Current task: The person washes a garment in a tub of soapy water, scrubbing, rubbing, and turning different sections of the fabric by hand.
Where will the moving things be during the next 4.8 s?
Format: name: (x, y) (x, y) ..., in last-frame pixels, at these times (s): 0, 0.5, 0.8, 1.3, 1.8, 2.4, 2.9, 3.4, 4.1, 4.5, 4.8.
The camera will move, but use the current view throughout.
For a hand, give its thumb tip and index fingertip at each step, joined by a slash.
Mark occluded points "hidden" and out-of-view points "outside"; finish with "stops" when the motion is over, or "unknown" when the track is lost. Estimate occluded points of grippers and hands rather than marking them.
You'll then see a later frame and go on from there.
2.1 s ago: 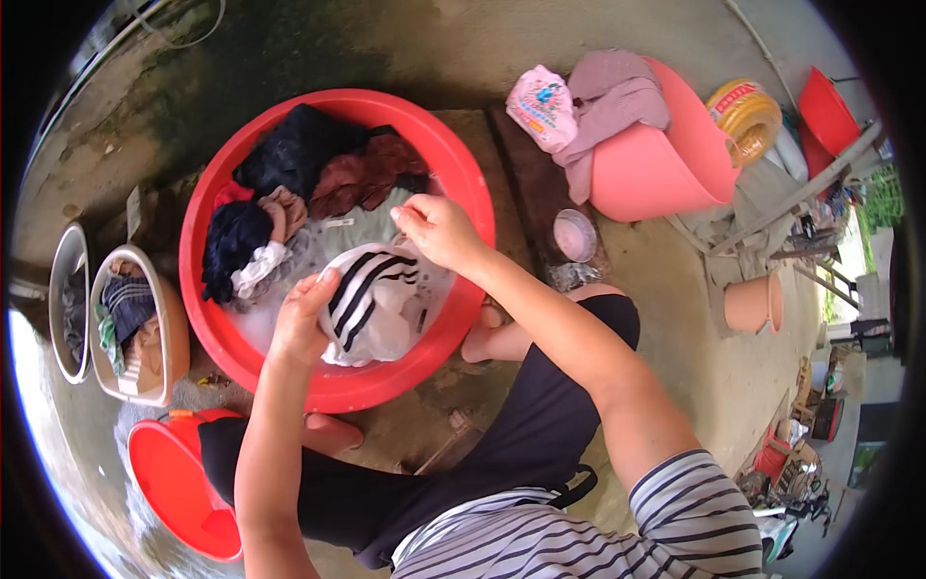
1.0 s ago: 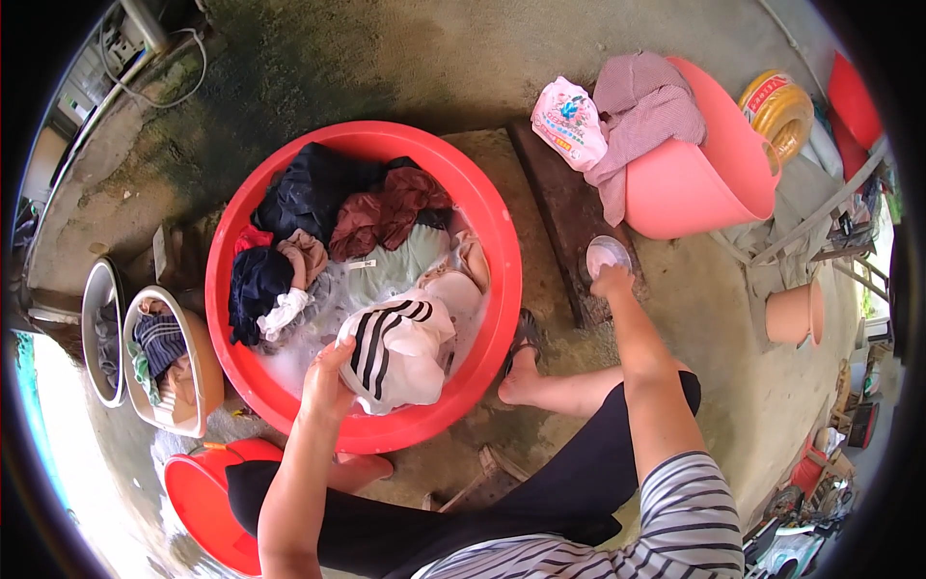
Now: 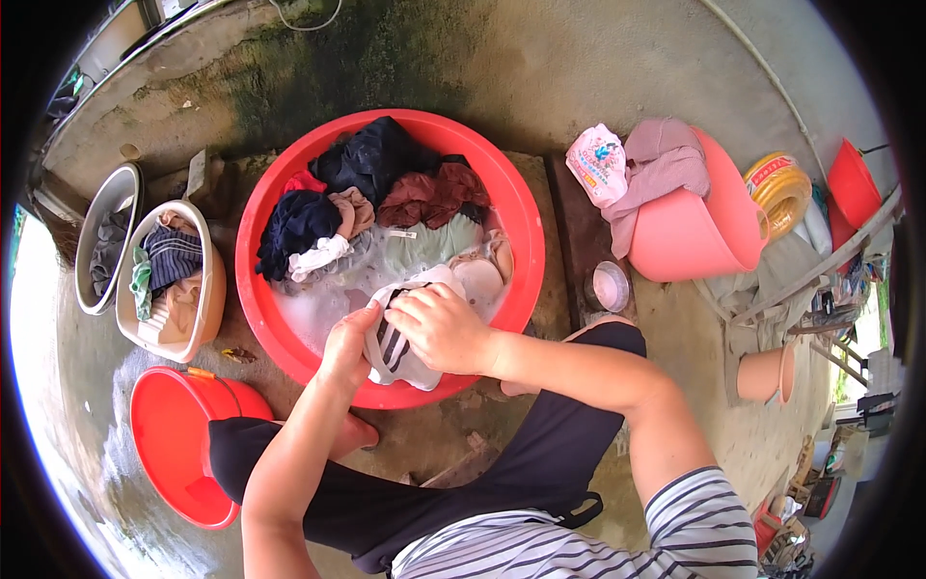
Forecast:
white garment with black stripes: (407, 340) (360, 314) (360, 317) (404, 336) (415, 330) (413, 332) (420, 316) (414, 305) (419, 280) stops
left hand: (374, 304)/(390, 307) (289, 282)/(306, 283) (314, 291)/(326, 295) (362, 252)/(373, 268) (380, 261)/(393, 259) (365, 251)/(383, 248) (385, 247)/(401, 249) (360, 221)/(376, 239) (378, 239)/(401, 261) (383, 252)/(402, 258) (395, 260)/(396, 271)
right hand: (410, 337)/(395, 318) (472, 306)/(475, 309) (431, 301)/(434, 297) (358, 287)/(382, 295) (386, 233)/(391, 247) (372, 235)/(382, 251) (396, 218)/(399, 229) (387, 247)/(392, 256) (424, 230)/(418, 241) (412, 228)/(406, 238) (411, 227)/(411, 239)

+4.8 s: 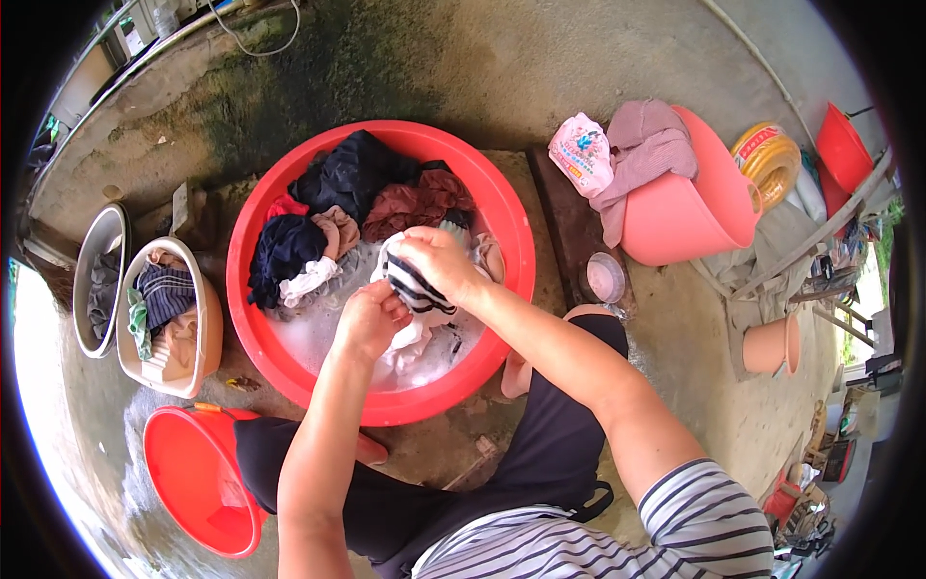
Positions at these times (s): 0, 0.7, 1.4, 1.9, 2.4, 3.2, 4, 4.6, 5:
white garment with black stripes: (415, 300) (396, 296) (411, 353) (412, 341) (407, 356) (413, 357) (405, 317) (403, 316) (396, 335)
left hand: (387, 278)/(389, 289) (354, 269)/(365, 247) (368, 284)/(390, 277) (361, 286)/(384, 280) (365, 288)/(364, 285) (371, 283)/(389, 279) (356, 264)/(385, 267) (392, 298)/(398, 283) (402, 314)/(405, 311)
right hand: (399, 244)/(400, 257) (394, 231)/(403, 251) (344, 297)/(363, 298) (358, 268)/(378, 280) (348, 284)/(370, 291) (349, 283)/(371, 295) (402, 222)/(417, 260) (416, 290)/(412, 290) (413, 310)/(415, 306)

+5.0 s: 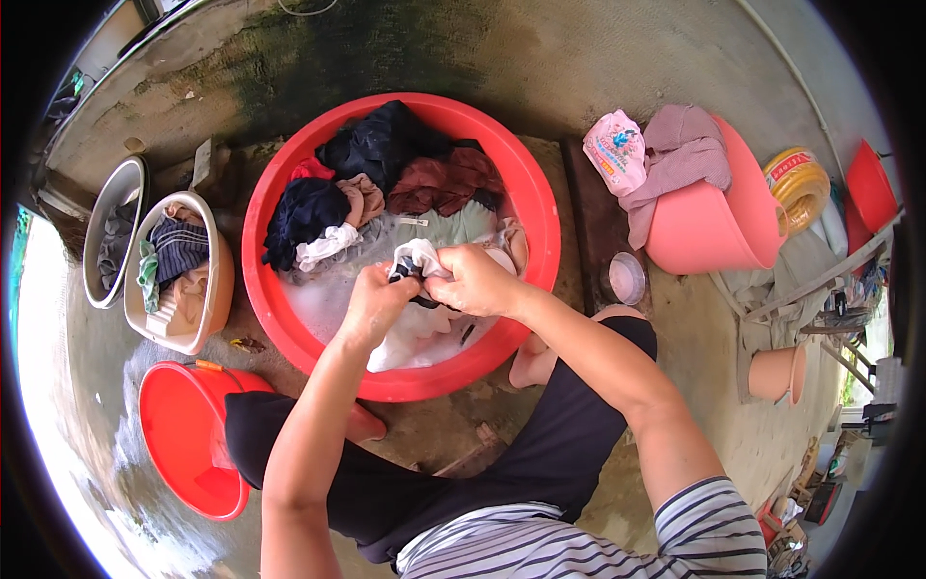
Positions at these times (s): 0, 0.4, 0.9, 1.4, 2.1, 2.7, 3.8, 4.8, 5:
white garment with black stripes: (412, 308) (414, 316) (426, 316) stops

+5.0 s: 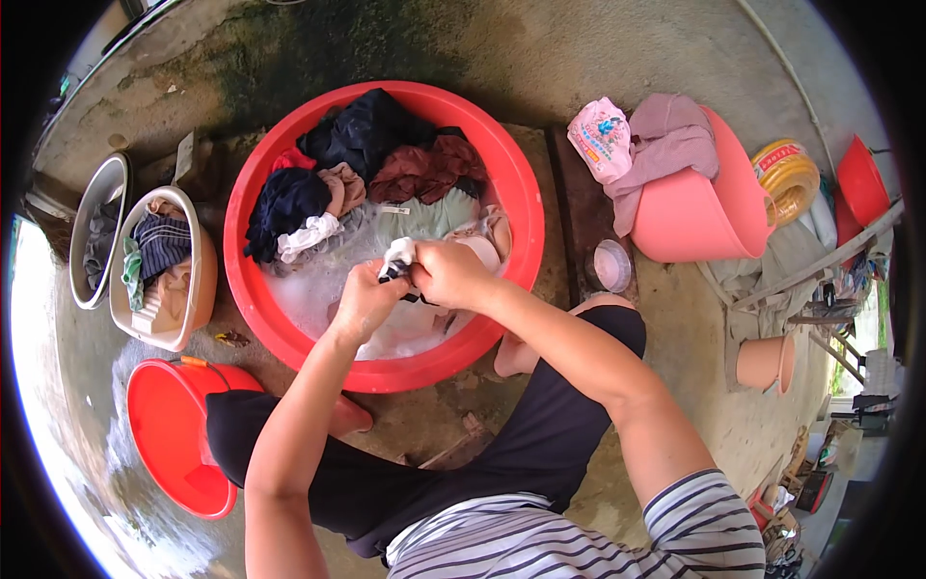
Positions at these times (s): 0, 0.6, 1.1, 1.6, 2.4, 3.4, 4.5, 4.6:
white garment with black stripes: (407, 308) (401, 309) (404, 309) (398, 292) (399, 311) (415, 327) (401, 299) (385, 299)
left hand: (402, 284)/(406, 277) (401, 281)/(406, 276) (399, 281)/(404, 275) (378, 281)/(395, 264) (402, 299)/(408, 291) (378, 308)/(380, 303) (396, 268)/(403, 265) (386, 265)/(392, 262)
right hand: (414, 271)/(408, 266) (410, 268)/(400, 261) (412, 271)/(407, 265) (417, 267)/(409, 271) (410, 292)/(413, 289) (384, 296)/(388, 298) (406, 259)/(412, 257) (398, 267)/(402, 265)

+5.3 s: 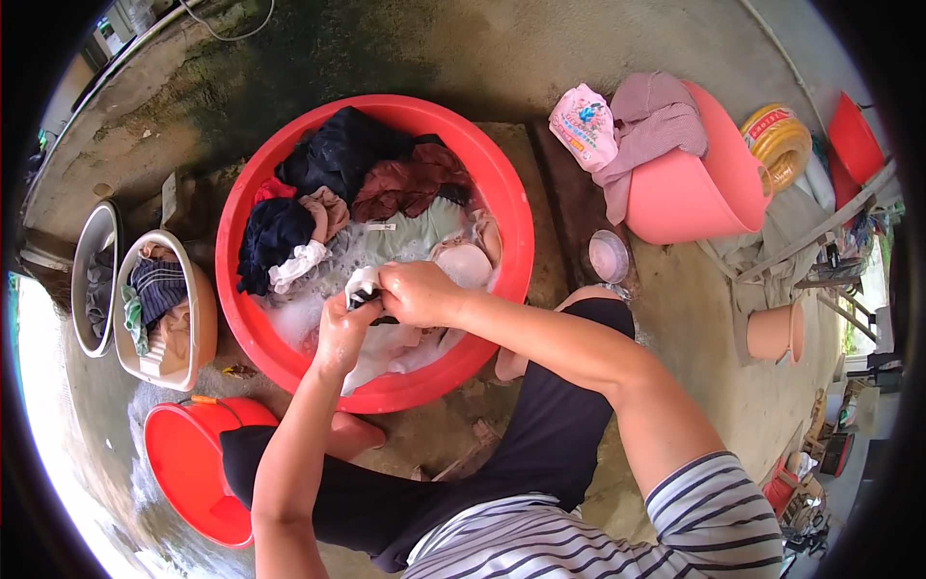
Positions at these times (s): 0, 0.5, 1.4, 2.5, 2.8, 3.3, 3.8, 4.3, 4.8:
left hand: (376, 305)/(384, 298) (372, 299)/(378, 295) (373, 307)/(378, 305) (362, 293)/(368, 289) (365, 293)/(371, 285) (364, 295)/(369, 289) stops

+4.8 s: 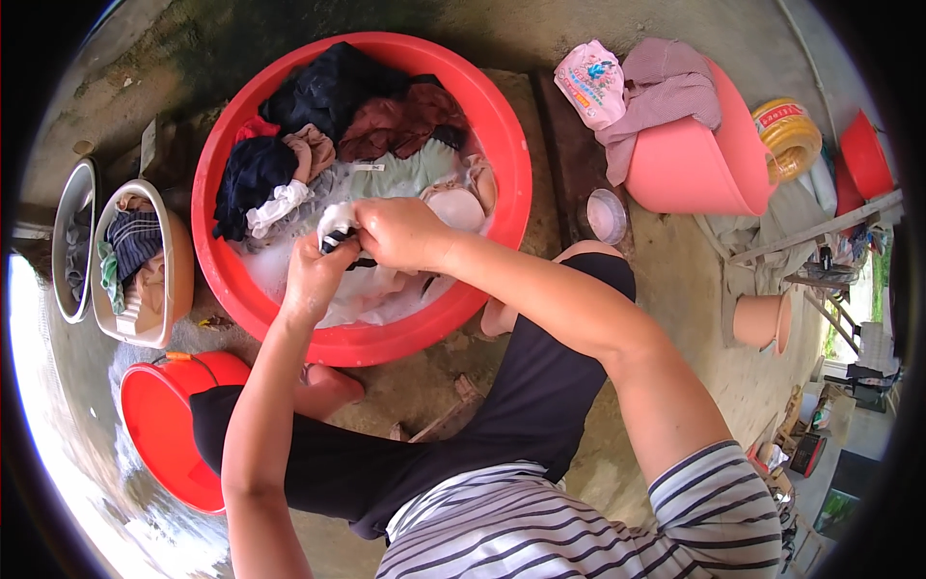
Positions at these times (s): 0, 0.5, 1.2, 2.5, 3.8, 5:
white garment with black stripes: (362, 279) (361, 277) (354, 280) (348, 265) (359, 275) (398, 267)
left hand: (347, 246)/(354, 242) (351, 247)/(358, 243) (347, 244)/(354, 240) (330, 252)/(348, 231) (332, 298)/(346, 298) (305, 244)/(324, 255)
right hand: (357, 239)/(358, 229) (359, 233)/(364, 226) (357, 246)/(360, 236) (372, 221)/(375, 235) (314, 329)/(323, 323) (466, 198)/(462, 202)

